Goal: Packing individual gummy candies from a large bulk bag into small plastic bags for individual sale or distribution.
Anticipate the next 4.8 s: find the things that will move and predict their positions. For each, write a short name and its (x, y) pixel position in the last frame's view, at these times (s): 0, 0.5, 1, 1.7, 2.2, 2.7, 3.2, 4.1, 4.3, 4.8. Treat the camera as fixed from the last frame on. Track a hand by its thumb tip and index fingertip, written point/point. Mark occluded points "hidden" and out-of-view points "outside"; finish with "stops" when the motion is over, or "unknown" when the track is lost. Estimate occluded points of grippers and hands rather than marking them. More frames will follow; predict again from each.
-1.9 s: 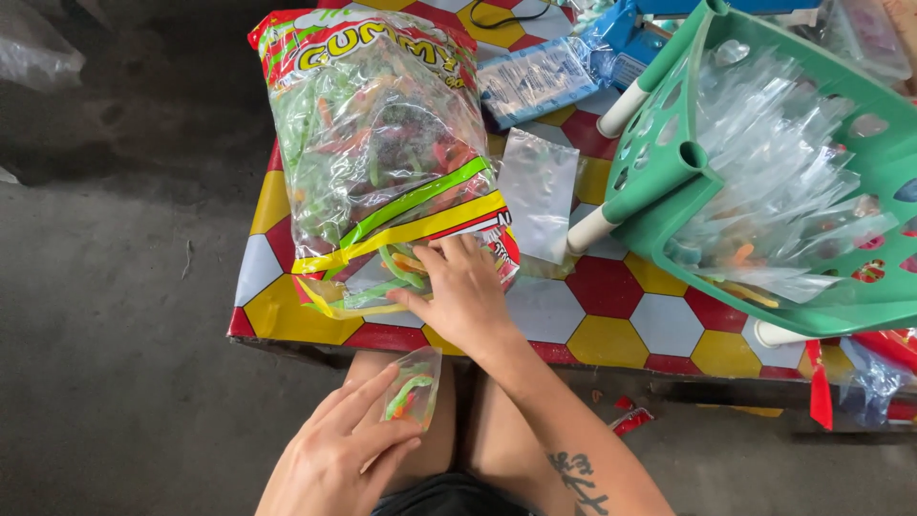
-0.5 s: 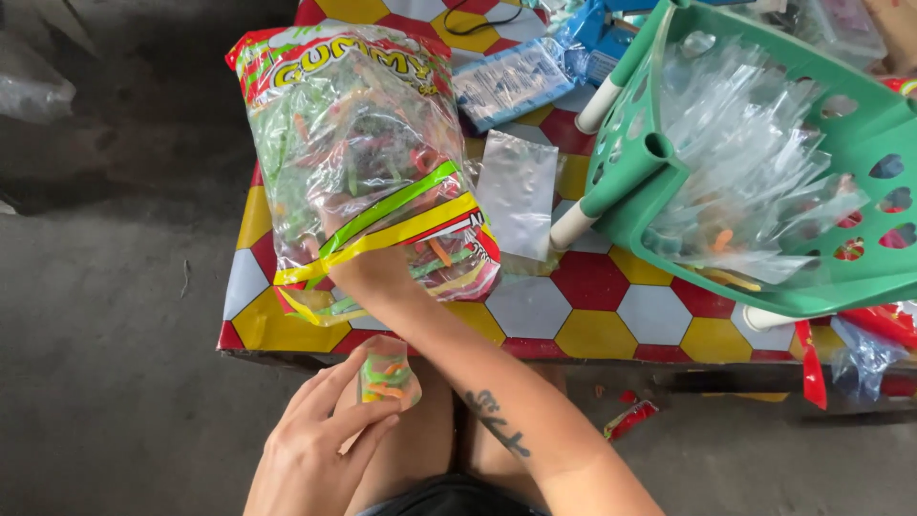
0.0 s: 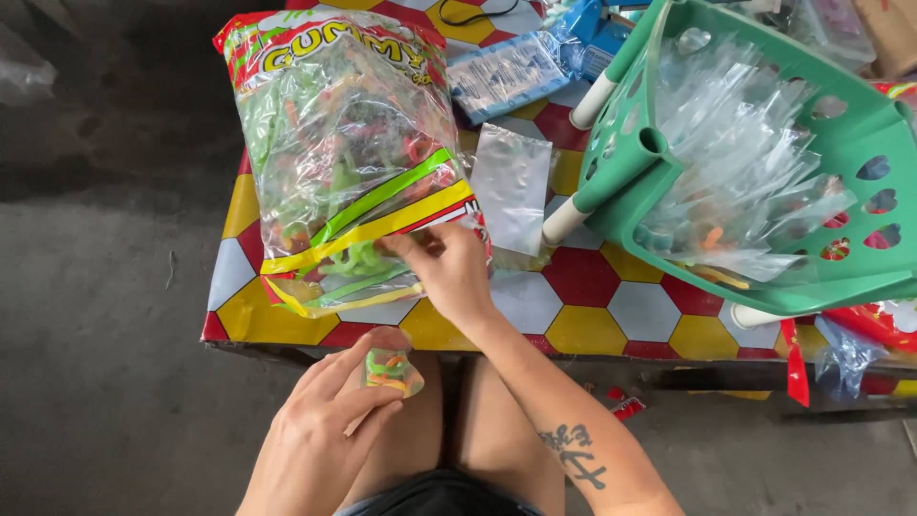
small clear plastic bag: (388, 365) (397, 374) (441, 374) (590, 397) (894, 387) (754, 243) (769, 256) (732, 218) (731, 217) (733, 233)
bunch of filled clear candy packets: (728, 151) (728, 151) (728, 151) (728, 151) (728, 151) (744, 132) (764, 155) (705, 139) (719, 135) (716, 139)
green gummy worm: hidden (394, 260) (468, 350) hidden hidden hidden hidden hidden hidden hidden
left hand: (395, 402)/(397, 398) (403, 406)/(405, 399) (445, 422)/(457, 406) (628, 434)/(624, 411) (690, 361)/(705, 354) (753, 202)/(744, 197) (731, 338)/(760, 313) (696, 292)/(695, 280) (694, 278)/(694, 285) (728, 267)/(719, 281)
right hand: (392, 241)/(414, 255) (409, 239)/(416, 253) (480, 334)/(474, 328) (560, 307)/(527, 324) (815, 393)/(837, 372) (751, 274)/(769, 259) (900, 245)/(901, 197) (834, 98)/(748, 110) (830, 116)/(735, 119) (819, 132)/(740, 135)

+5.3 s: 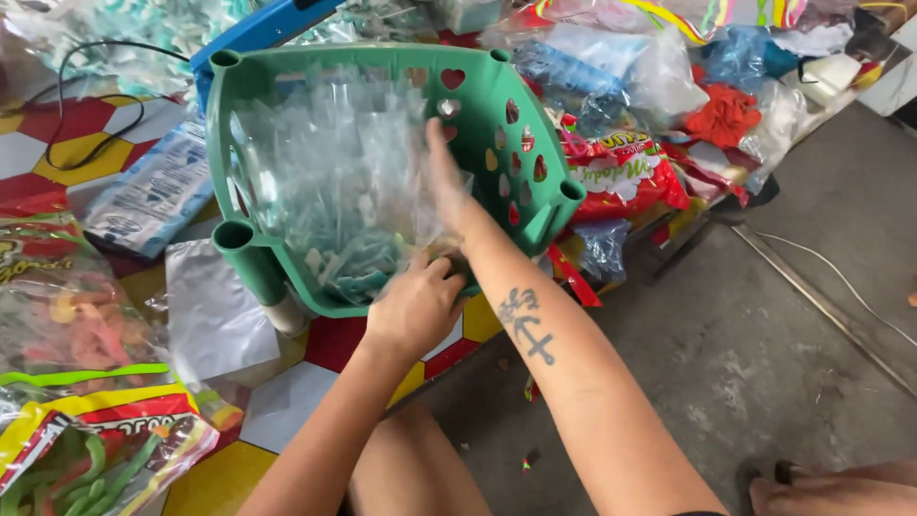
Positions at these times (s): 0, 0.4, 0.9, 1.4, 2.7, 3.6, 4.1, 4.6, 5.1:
small clear plastic bag: hidden hidden (268, 380) (306, 387) outside outside outside outside outside
left hand: (459, 297)/(457, 287) (347, 427)/(355, 394) (276, 404)/(277, 410) (300, 388)/(295, 389) outside outside outside outside outside
right hand: (430, 102)/(420, 126) (592, 225)/(609, 162) (436, 380)/(423, 377) (343, 379)/(308, 323) outside (105, 497)/(94, 474) (120, 486)/(80, 498) outside outside

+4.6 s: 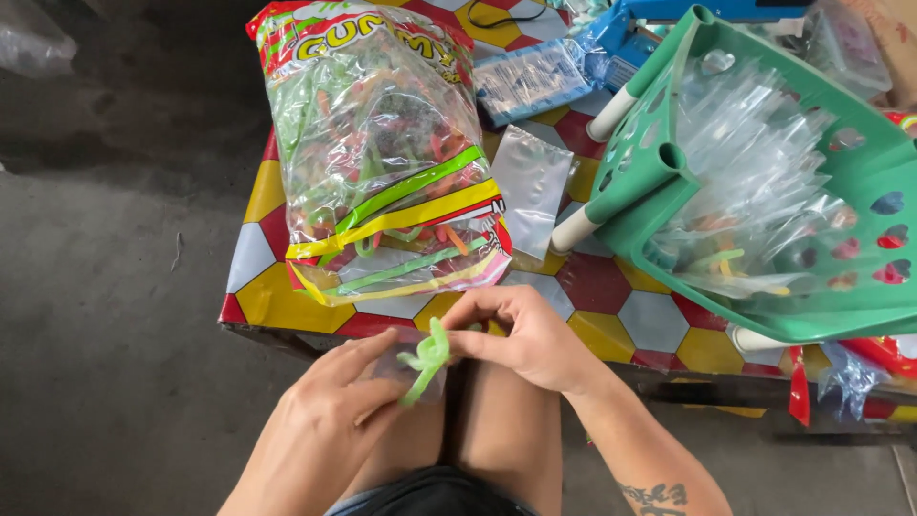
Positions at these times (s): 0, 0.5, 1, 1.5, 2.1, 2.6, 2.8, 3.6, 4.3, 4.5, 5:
small clear plastic bag: (408, 367) (414, 378) (399, 366) (399, 358) (433, 363) (406, 375) (387, 361) (395, 353) (402, 348) (401, 346) (407, 360)
green gummy worms: (427, 358) (448, 355) (389, 371) (391, 363) (415, 360) hidden hidden hidden hidden hidden (416, 401)
red and green gummy worms: hidden hidden hidden hidden (434, 321) (395, 372) (378, 367) (386, 354) (391, 350) (398, 346) (426, 360)
green and yellow gummy worms: hidden hidden hidden hidden hidden hidden hidden (395, 239) (421, 263) (434, 274) (492, 274)
left hand: (399, 401)/(401, 406) (420, 417)/(424, 418) (397, 407)/(395, 401) (395, 397)/(395, 393) (423, 393)/(431, 391) (405, 421)/(403, 413) (392, 407)/(388, 404) (394, 388)/(393, 381) (396, 379)/(401, 368) (397, 378)/(402, 360) (386, 353)/(395, 342)
right hand: (444, 339)/(440, 338) (440, 353)/(441, 345) (418, 248)/(406, 228) (418, 242)/(416, 239) (452, 335)/(447, 322) (420, 274)/(403, 261) (350, 253)/(384, 250) (414, 245)/(421, 241) (446, 262)/(456, 258) (464, 274)/(472, 271) (535, 279)/(544, 270)

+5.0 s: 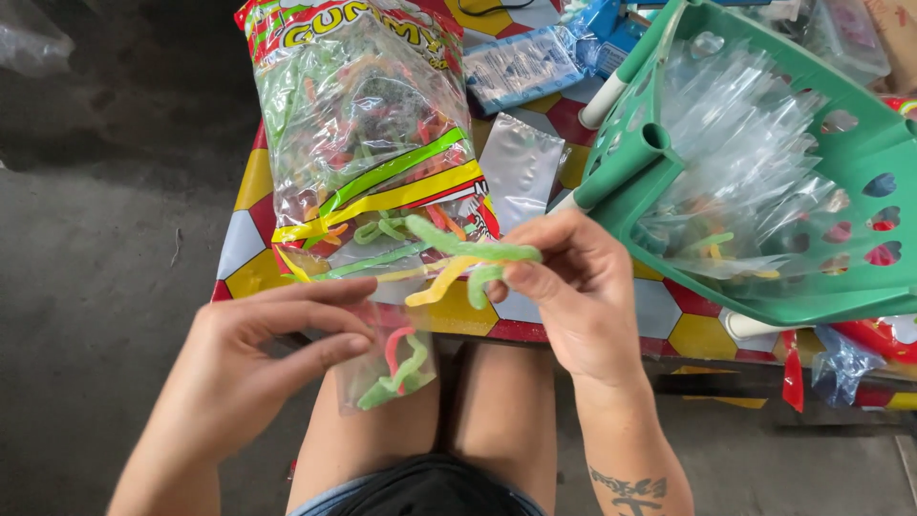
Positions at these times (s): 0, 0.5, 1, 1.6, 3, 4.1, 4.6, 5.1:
small clear plastic bag: (384, 351) (332, 259) (360, 253) (441, 357) (369, 356) (384, 347) (418, 356) (508, 347)
green gummy worms: (384, 390) (339, 319) (380, 352) hidden hidden hidden hidden hidden
red and green gummy worms: (403, 351) (349, 264) (408, 304) (441, 359) hidden hidden hidden hidden
green and yellow gummy worms: (466, 262) (531, 321) (541, 356) (484, 363) (372, 364) (382, 359) hidden hidden
curled green gummy worm: (381, 228) (381, 228) (381, 228) (381, 228) (396, 231) (389, 242) (447, 344) hidden
left hand: (362, 344)/(372, 333) (286, 208)/(296, 195) (296, 254)/(308, 240) (444, 422)/(453, 412) (376, 396)/(376, 393) (389, 388)/(390, 380) (443, 383)/(450, 369) (559, 403)/(562, 387)
right hand: (508, 267)/(518, 259) (558, 328)/(572, 318) (576, 363)/(588, 350) (516, 360)/(516, 352) (395, 237)/(399, 233) (400, 258)/(403, 252) (447, 349)/(437, 325) (544, 412)/(547, 322)

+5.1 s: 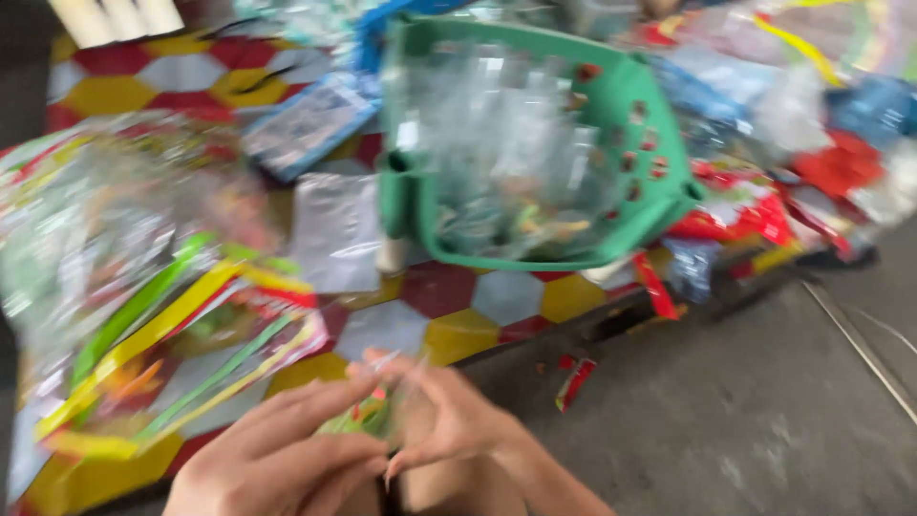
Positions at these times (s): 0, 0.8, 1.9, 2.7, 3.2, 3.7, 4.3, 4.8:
small clear plastic bag: (375, 404) (716, 103) (590, 158) stops
small clear plastic bag: hidden hidden (347, 246) (425, 369) outside outside outside outside
yellow and green gummy worms: hidden hidden hidden hidden hidden hidden (200, 358) (204, 384)
left hand: (375, 467)/(376, 447) (456, 318)/(454, 273) (360, 300)/(365, 298) (436, 394)/(405, 375) outside unknown
right hand: (398, 467)/(381, 373) (735, 62)/(712, 79) (643, 30)/(646, 8) (423, 391)/(434, 288) (342, 504)/(381, 461) (168, 396)/(180, 381) (248, 351)/(208, 347) (194, 351)/(231, 349)

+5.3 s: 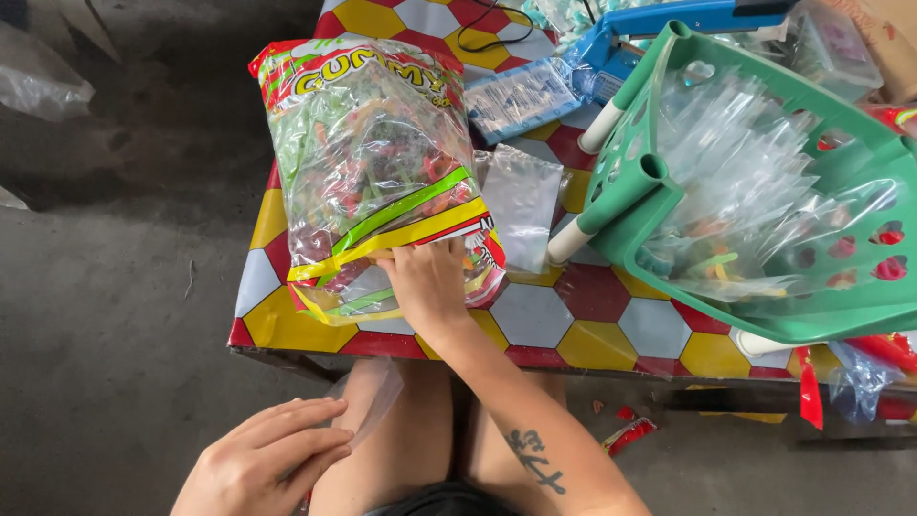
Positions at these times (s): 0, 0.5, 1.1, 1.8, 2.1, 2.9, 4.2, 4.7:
small clear plastic bag: (364, 401) (413, 383) (417, 383) (399, 387) (394, 381) (390, 386) (414, 379) (404, 386)
yellow and green gummy worms: (409, 326) (425, 368) (411, 388) (390, 389) (381, 384) (380, 389) hidden (396, 383)
orange gummy worms: hidden (456, 256) (456, 256) (440, 262) (436, 264) hidden (411, 388) (399, 393)
left hand: (347, 447)/(346, 433) (409, 418)/(423, 410) (421, 429)/(426, 420) (400, 428)/(397, 419) (395, 423)/(394, 416) (392, 424)/(389, 417) (419, 412)/(431, 396) (409, 419)/(413, 408)
right hand: (376, 259)/(400, 262) (449, 361)/(450, 364) (445, 333)/(425, 314) (433, 257)/(431, 230) (424, 266)/(424, 257) (369, 269)/(376, 267) (409, 369)/(404, 359) (410, 213)/(405, 193)

